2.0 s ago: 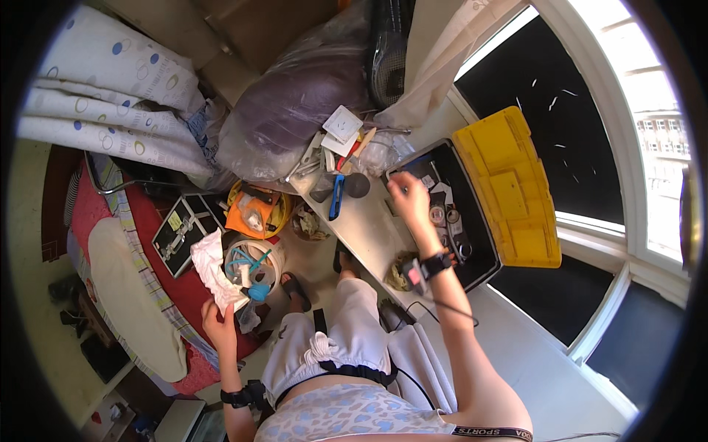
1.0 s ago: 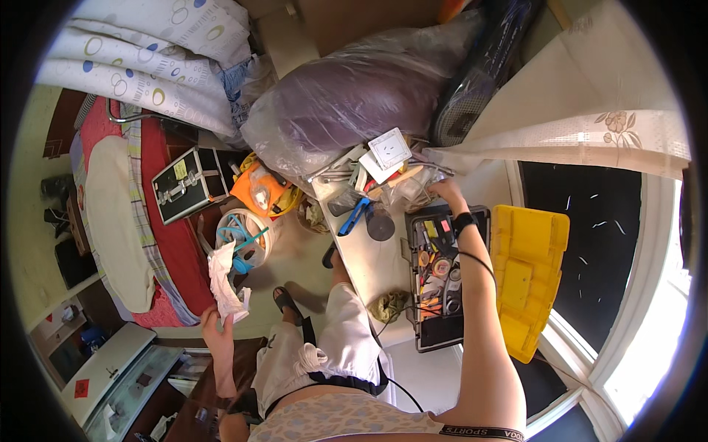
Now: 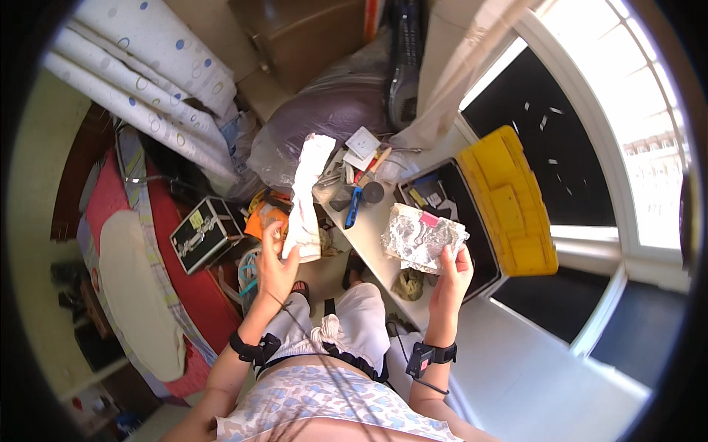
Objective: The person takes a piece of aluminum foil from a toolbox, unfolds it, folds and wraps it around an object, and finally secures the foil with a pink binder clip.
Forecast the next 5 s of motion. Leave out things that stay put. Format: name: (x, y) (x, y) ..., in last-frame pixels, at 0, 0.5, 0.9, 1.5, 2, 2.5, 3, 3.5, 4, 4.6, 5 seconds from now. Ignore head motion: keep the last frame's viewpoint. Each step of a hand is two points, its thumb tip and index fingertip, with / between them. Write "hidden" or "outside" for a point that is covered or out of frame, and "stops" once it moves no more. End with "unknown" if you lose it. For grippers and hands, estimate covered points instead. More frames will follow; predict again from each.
long aluminum foil strip: (304, 197) (296, 314) (356, 426) outside outside outside outside outside outside outside outside
folded aluminum foil packet: (424, 239) (324, 370) outside outside outside outside outside outside outside outside outside
pink binder clip: (428, 221) (315, 378) outside outside outside outside outside outside hidden hidden hidden
left hand: (294, 248)/(282, 228) (269, 345)/(273, 330) (305, 421)/(320, 425) outside outside outside outside outside outside outside outside
right hand: (444, 245)/(445, 246) (341, 386)/(343, 386) outside outside outside outside outside outside outside outside outside

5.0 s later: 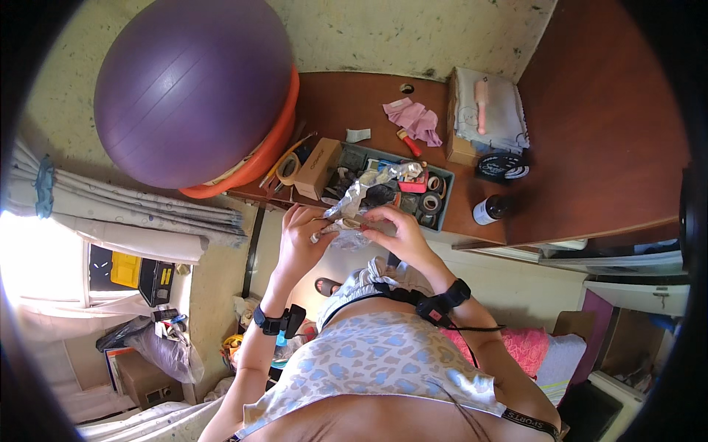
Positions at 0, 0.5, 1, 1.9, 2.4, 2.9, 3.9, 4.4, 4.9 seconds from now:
long aluminum foil strip: (365, 183) (369, 188) (391, 205) (310, 187) (321, 188) (301, 229) (292, 228) (285, 245) (332, 253)
folded aluminum foil packet: (347, 232) (351, 230) (368, 234) (331, 231) (327, 247) (286, 279) (268, 245) (276, 247) (297, 250)
left hand: (334, 234)/(328, 225) (336, 235)/(331, 226) (350, 237)/(347, 232) (318, 236)/(317, 235) (309, 252)/(307, 246) (275, 275)/(276, 268) (257, 247)/(262, 245) (274, 250)/(278, 248) (291, 254)/(299, 246)
right hand: (365, 234)/(368, 218) (371, 232)/(375, 218) (408, 233)/(411, 223) (464, 207)/(466, 205) (338, 186)/(333, 189) (319, 206)/(319, 217) (310, 231)/(314, 228) (287, 262)/(285, 259) (304, 278)/(292, 250)

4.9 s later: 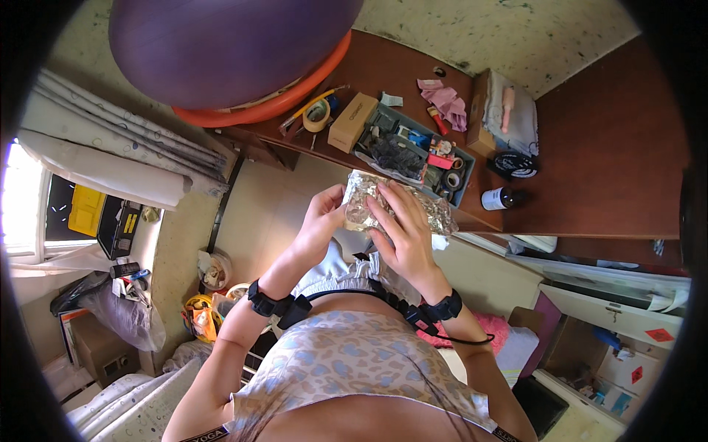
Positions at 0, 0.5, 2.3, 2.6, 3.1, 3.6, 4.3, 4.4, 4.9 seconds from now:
long aluminum foil strip: (409, 207) (436, 211) (403, 222) (406, 221) (406, 226) (386, 205) (387, 205) (389, 205) (394, 204)
folded aluminum foil packet: (365, 199) (383, 191) (401, 198) (394, 191) (392, 192) (379, 173) (373, 176) (377, 175) hidden
left hand: (353, 203)/(362, 195) (383, 203)/(378, 200) (385, 212)/(388, 197) (383, 212)/(381, 197) (387, 213)/(381, 195) (360, 189)/(353, 183) (343, 192)/(339, 183) (346, 192)/(343, 183) (347, 183)/(359, 179)
right hand: (370, 231)/(369, 198) (385, 233)/(387, 198) (416, 197)/(429, 196) (415, 191)/(429, 189) (407, 191)/(419, 168) (395, 217)/(407, 165) (420, 202)/(435, 205) (421, 204)/(433, 205) (429, 201)/(431, 192)

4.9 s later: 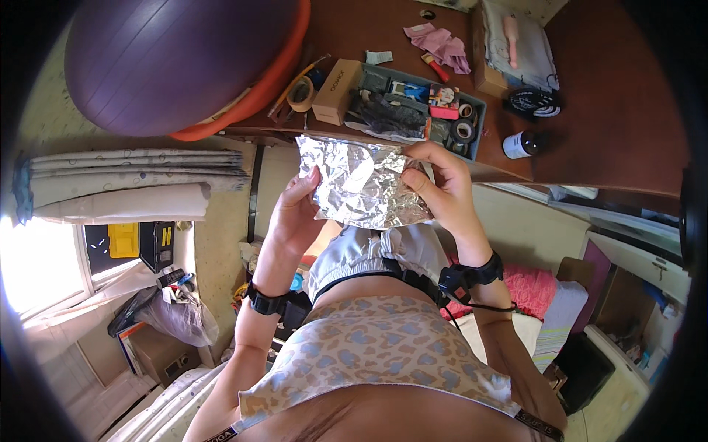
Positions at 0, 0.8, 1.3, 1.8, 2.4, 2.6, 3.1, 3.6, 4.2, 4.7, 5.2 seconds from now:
long aluminum foil strip: (363, 185) (384, 229) (388, 244) (391, 226) (408, 163) (420, 158) (411, 194) (387, 174) (354, 152) (359, 156) (376, 167)
left hand: (310, 171)/(327, 162) (360, 194)/(387, 190) (366, 199)/(388, 198) (373, 196)/(392, 199) (340, 183)/(337, 154) (336, 182)/(337, 155) (401, 182)/(389, 144) (363, 147)/(368, 146) (310, 133)/(322, 133) (305, 137)/(315, 142) (334, 144)/(361, 138)
right hand: (399, 175)/(401, 164) (403, 270)/(364, 174) (417, 242)/(386, 230) (395, 218)/(393, 204) (425, 149)/(424, 117) (441, 150)/(438, 126) (413, 165)/(417, 152) (395, 160)/(409, 119) (386, 178)/(407, 168) (404, 171)/(416, 177) (401, 179)/(422, 173)

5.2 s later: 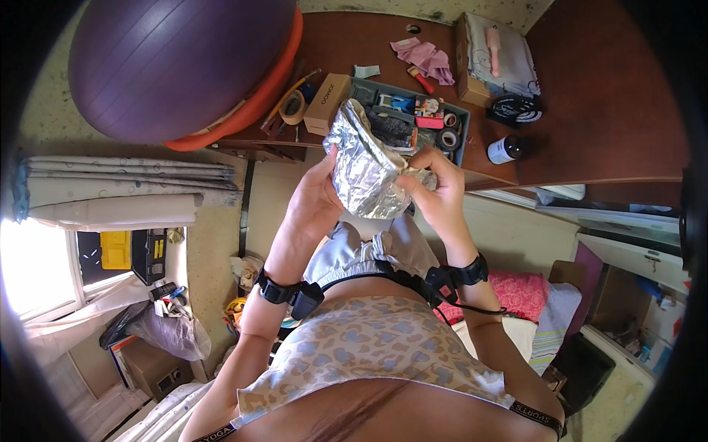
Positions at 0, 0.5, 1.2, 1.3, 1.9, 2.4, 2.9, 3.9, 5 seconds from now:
long aluminum foil strip: (367, 169) (365, 194) (369, 202) (369, 202) (389, 195) (366, 175) (369, 171) (373, 179) (381, 170)
left hand: (328, 149)/(353, 143) (355, 174)/(377, 171) (363, 186)/(380, 189) (364, 194)/(376, 198) (369, 176)/(369, 163) (335, 160)/(336, 156) (332, 155)/(334, 149) (352, 167)/(345, 150) (358, 179)/(340, 142)
right hand: (391, 179)/(411, 173) (372, 204)/(396, 193) (366, 191)/(381, 153) (367, 189)/(379, 154) (374, 153)/(385, 143) (397, 186)/(412, 176) (405, 189)/(415, 188) (396, 176)/(397, 177) (413, 171)/(403, 171)

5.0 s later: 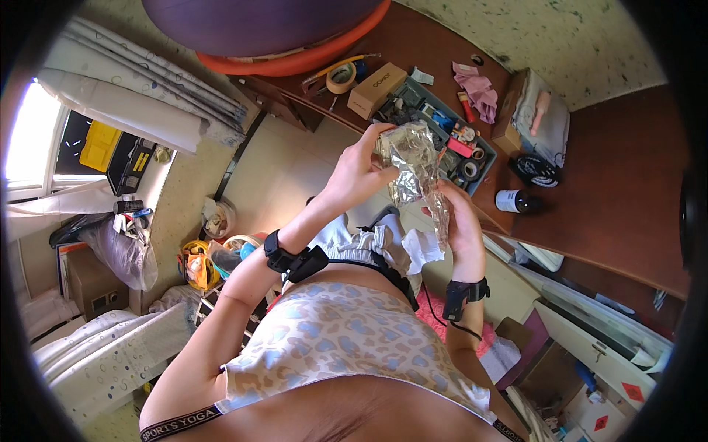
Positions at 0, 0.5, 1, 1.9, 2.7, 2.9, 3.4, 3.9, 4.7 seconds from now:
long aluminum foil strip: (417, 171) (408, 176) (408, 174) (397, 168) (418, 180) (429, 190) (444, 195) (437, 188) (408, 159)
left hand: (396, 170)/(392, 129) (378, 149)/(382, 123) (378, 146)/(389, 126) (360, 138)/(371, 118) (383, 157)/(402, 148) (395, 171)/(407, 175) (411, 189)/(427, 165) (423, 184)/(425, 155) (403, 152)/(401, 137)
right hand: (443, 184)/(432, 181) (427, 179)/(425, 189) (425, 179)/(421, 186) (421, 187)/(431, 187) (439, 200)/(462, 171) (445, 199)/(475, 159) (458, 194)/(474, 173) (458, 179)/(478, 157) (424, 184)/(441, 166)

